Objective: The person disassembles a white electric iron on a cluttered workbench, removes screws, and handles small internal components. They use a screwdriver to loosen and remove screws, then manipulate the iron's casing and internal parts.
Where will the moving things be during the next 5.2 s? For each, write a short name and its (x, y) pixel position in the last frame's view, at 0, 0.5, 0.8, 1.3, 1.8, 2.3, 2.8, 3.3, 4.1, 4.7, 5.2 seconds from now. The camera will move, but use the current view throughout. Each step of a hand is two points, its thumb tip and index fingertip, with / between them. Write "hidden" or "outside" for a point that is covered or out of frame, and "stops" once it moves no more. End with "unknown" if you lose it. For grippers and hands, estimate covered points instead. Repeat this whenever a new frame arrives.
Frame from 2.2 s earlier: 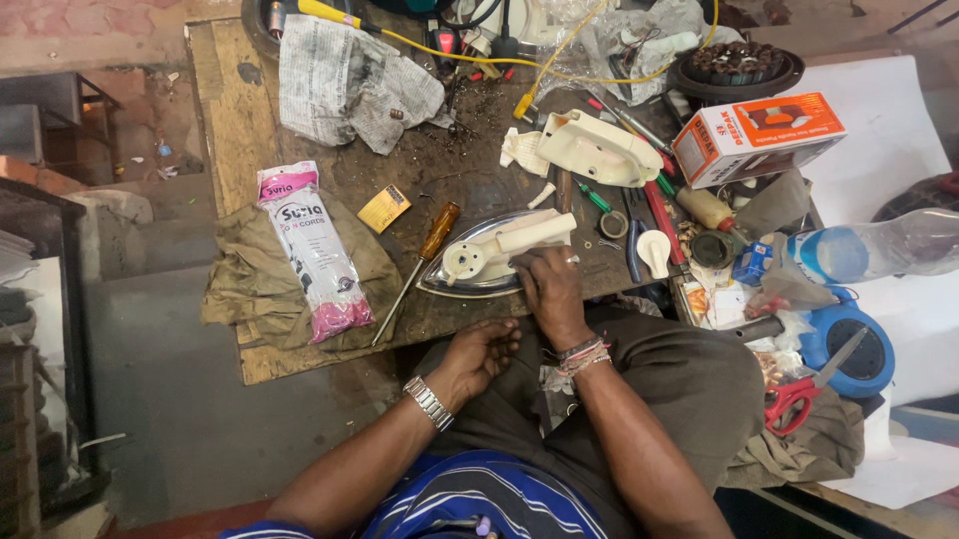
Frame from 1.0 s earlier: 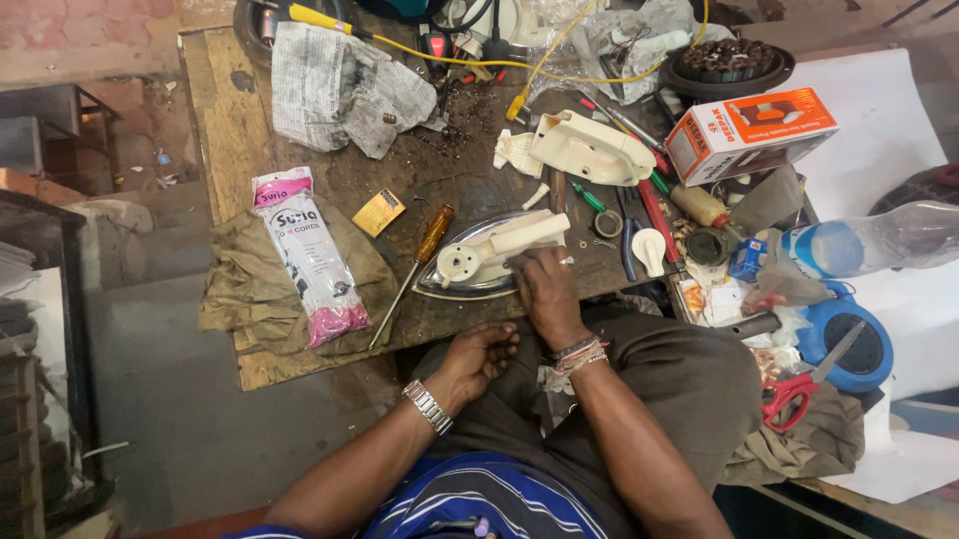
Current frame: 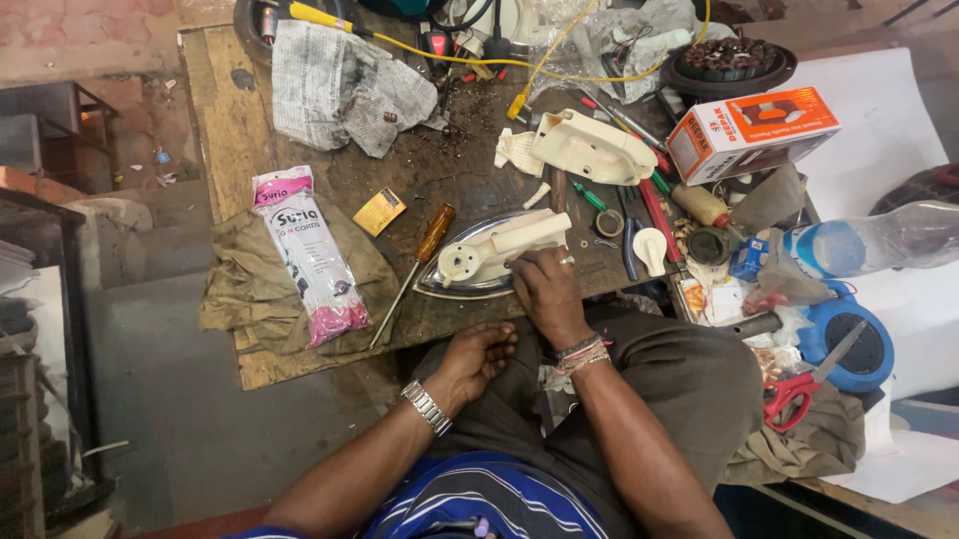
left hand: (503, 330)/(509, 328) (506, 332)/(510, 326) (482, 320)/(477, 306) (478, 329)/(473, 316) stops

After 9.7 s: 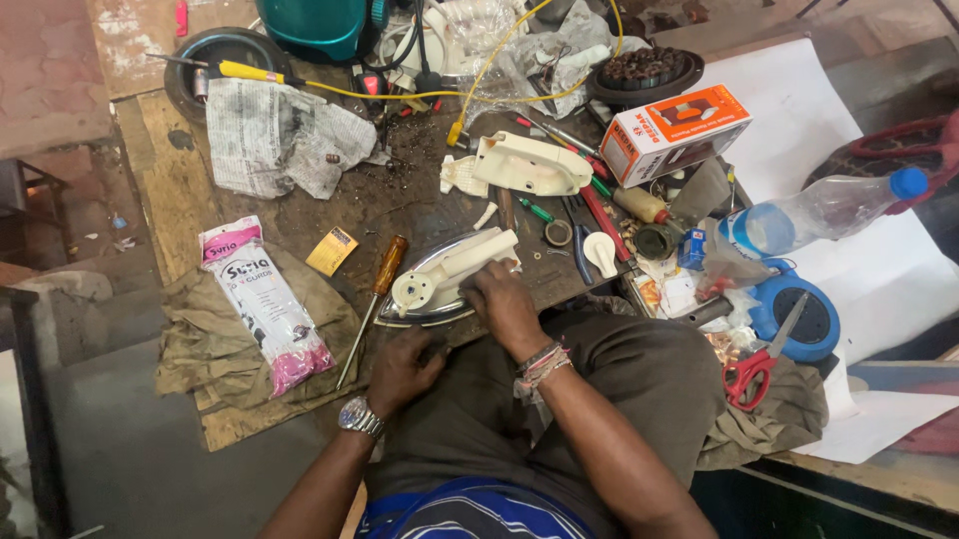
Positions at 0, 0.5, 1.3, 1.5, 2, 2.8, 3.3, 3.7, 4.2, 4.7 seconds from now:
amber-handled screwdriver: (375, 298) (375, 298) (376, 300) (376, 298) (489, 293) (499, 272) (491, 271) (487, 268) (482, 266) (473, 280)
left hand: (445, 352)/(438, 340) (443, 352)/(437, 341) (377, 325)/(366, 303) (374, 319)/(367, 307) (469, 316)/(471, 287) (445, 286)/(438, 267) stops
right hand: (468, 294)/(474, 285) (478, 309)/(461, 282) (496, 300)/(495, 289) (495, 306)/(492, 295) (510, 278)/(555, 201) (516, 274)/(541, 220) (508, 272)/(529, 218) (502, 272)/(523, 218) (495, 258)/(521, 217) (483, 291)/(482, 246)

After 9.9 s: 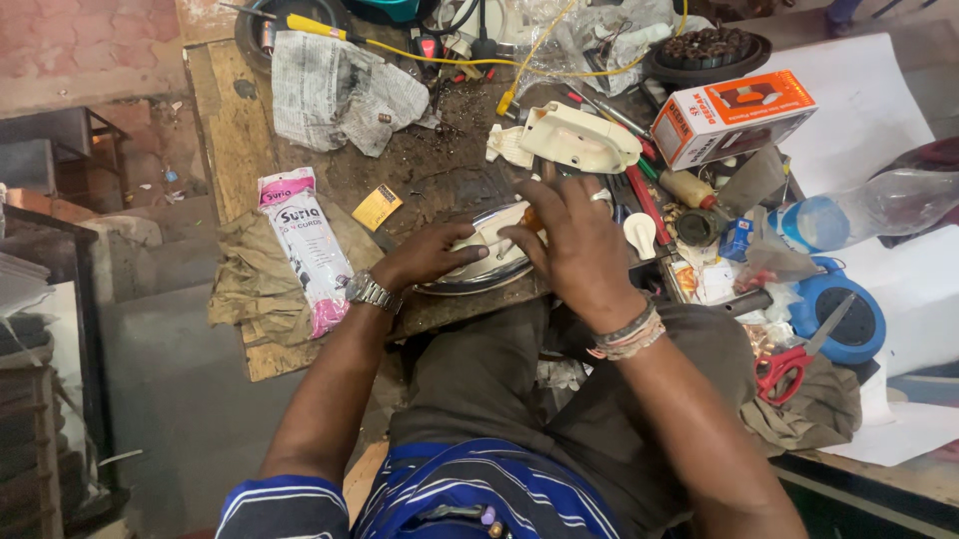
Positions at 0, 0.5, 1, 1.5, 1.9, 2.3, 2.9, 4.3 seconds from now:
right hand: (515, 227)/(524, 178) (516, 239)/(505, 187) (514, 234)/(519, 181) (512, 238)/(514, 186) (512, 241)/(507, 193) (515, 243)/(509, 189) (508, 234)/(512, 184) (503, 247)/(485, 211)

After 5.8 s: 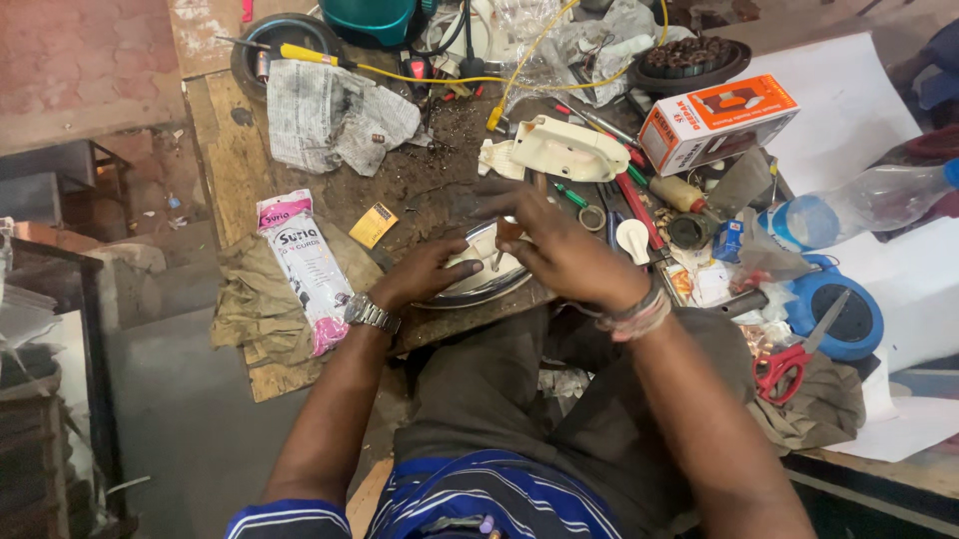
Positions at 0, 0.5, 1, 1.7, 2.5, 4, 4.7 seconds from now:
amber-handled screwdriver: (505, 241) (504, 235) (501, 231) (579, 231) (549, 236) (581, 238) (497, 271)
left hand: (479, 266)/(482, 252) (481, 264)/(484, 249) (481, 269)/(478, 255) (478, 268)/(470, 250) (481, 259)/(479, 227) (481, 262)/(476, 233) (517, 267)/(531, 258)
right hand: (505, 245)/(488, 209) (502, 242)/(500, 201) (507, 236)/(502, 194) (588, 227)/(618, 180) (557, 235)/(580, 190) (592, 232)/(627, 190) (564, 278)/(563, 267)

